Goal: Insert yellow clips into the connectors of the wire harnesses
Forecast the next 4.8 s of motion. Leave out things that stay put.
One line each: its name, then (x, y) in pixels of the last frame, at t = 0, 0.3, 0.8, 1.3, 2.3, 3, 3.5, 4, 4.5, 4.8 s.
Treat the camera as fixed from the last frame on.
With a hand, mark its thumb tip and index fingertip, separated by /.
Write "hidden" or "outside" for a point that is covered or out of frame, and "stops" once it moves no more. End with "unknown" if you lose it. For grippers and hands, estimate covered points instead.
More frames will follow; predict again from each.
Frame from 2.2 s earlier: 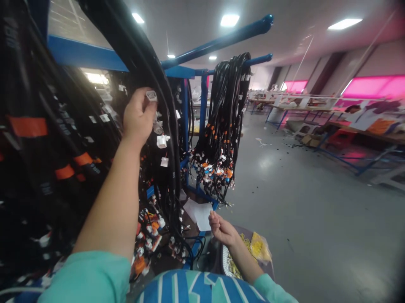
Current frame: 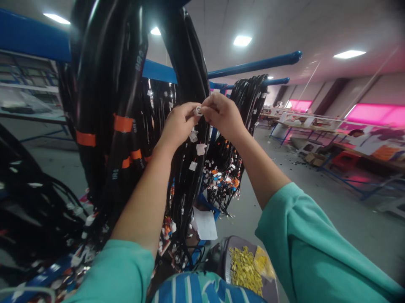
white plastic connector: (199, 110) (198, 112) (200, 114) (203, 116) (202, 117) (210, 110) stops
white plastic connector: hidden hidden hidden hidden hidden (188, 134) (189, 132) (181, 119) (192, 117) (197, 121)
left hand: (201, 115)/(206, 111) (199, 118)/(206, 111) (198, 118)/(206, 111) (199, 120)/(206, 113) (198, 118)/(205, 114) (183, 134)/(183, 131) (192, 135)/(186, 130) (188, 123)/(184, 115) (197, 123)/(202, 110) (201, 128)/(203, 116)
right hand: (201, 109)/(203, 111) (203, 113)/(203, 114) (204, 115)/(204, 114) (201, 119)/(206, 111) (233, 156)/(233, 159) (233, 177)/(232, 177) (224, 182)/(227, 181) (222, 162)/(225, 164) (219, 152)/(224, 152) (217, 150)/(223, 148)

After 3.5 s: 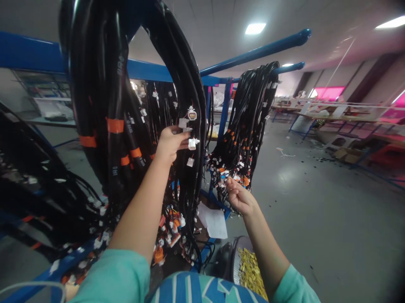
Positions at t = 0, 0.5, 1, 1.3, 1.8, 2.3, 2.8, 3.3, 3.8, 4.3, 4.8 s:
white plastic connector: (187, 130) (178, 117) (187, 115) (192, 119) (197, 125) (198, 120) (201, 121) (199, 120) (197, 121) (199, 125) (199, 127)
small yellow clip: hidden hidden (218, 150) (214, 144) (211, 135) (219, 132) (212, 126) (203, 119) (200, 121) (201, 125) hidden
left hand: (191, 133)/(185, 128) (185, 121)/(180, 113) (193, 120)/(196, 107) (197, 125)/(198, 113) (202, 131)/(200, 123) (203, 125)/(204, 115) (207, 126)/(202, 119) (203, 122)/(203, 118) (202, 125)/(203, 119) (205, 128)/(203, 124) (206, 130)/(205, 129)
right hand: (228, 180)/(230, 179) (222, 159)/(223, 161) (215, 149)/(219, 149) (214, 147)/(218, 145) (209, 133)/(214, 138) (216, 127)/(219, 135) (210, 119)/(214, 121) (202, 114)/(207, 119) (199, 121)/(205, 122) (199, 124)/(207, 120) (197, 127)/(205, 121)

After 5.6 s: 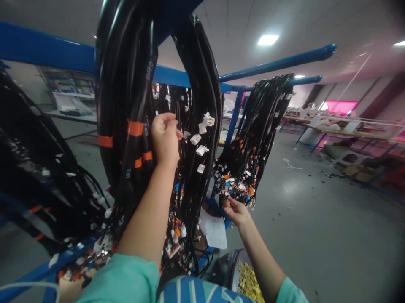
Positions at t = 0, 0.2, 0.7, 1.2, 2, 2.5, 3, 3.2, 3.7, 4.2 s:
white plastic connector: (202, 128) (202, 128) (201, 127) (201, 123) (204, 122) (206, 122) stops
small yellow clip: hidden hidden hidden hidden (219, 156) (212, 122) (209, 121) hidden hidden hidden
left hand: (178, 123)/(180, 118) (190, 136)/(191, 131) (207, 124)/(203, 125) (198, 120)/(201, 121) (202, 119)/(205, 121) (203, 118)/(206, 121) (204, 116)/(206, 121) (206, 114)/(208, 118) (205, 117)/(207, 121) (204, 119)/(204, 121)

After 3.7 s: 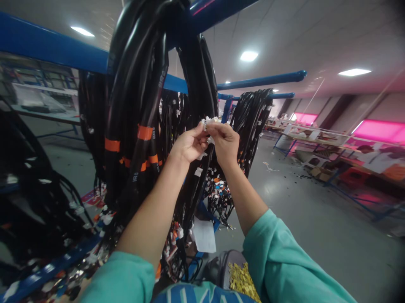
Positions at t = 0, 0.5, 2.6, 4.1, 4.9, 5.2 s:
white plastic connector: (205, 125) (204, 128) (195, 132) stops
white plastic connector: hidden hidden (181, 117) (190, 113) (193, 116) (192, 118)
small yellow clip: hidden hidden hidden (230, 156) (202, 112) (194, 115)
left hand: (202, 123)/(205, 127) (201, 125)/(202, 126) (190, 116)/(185, 107) (198, 112)/(189, 109) (196, 118)/(195, 112) (194, 120)/(192, 114)
right hand: (209, 127)/(206, 127) (205, 130)/(203, 122) (218, 257)/(218, 254) (231, 157)/(231, 154) (203, 114)/(202, 115) (199, 111)/(196, 115)

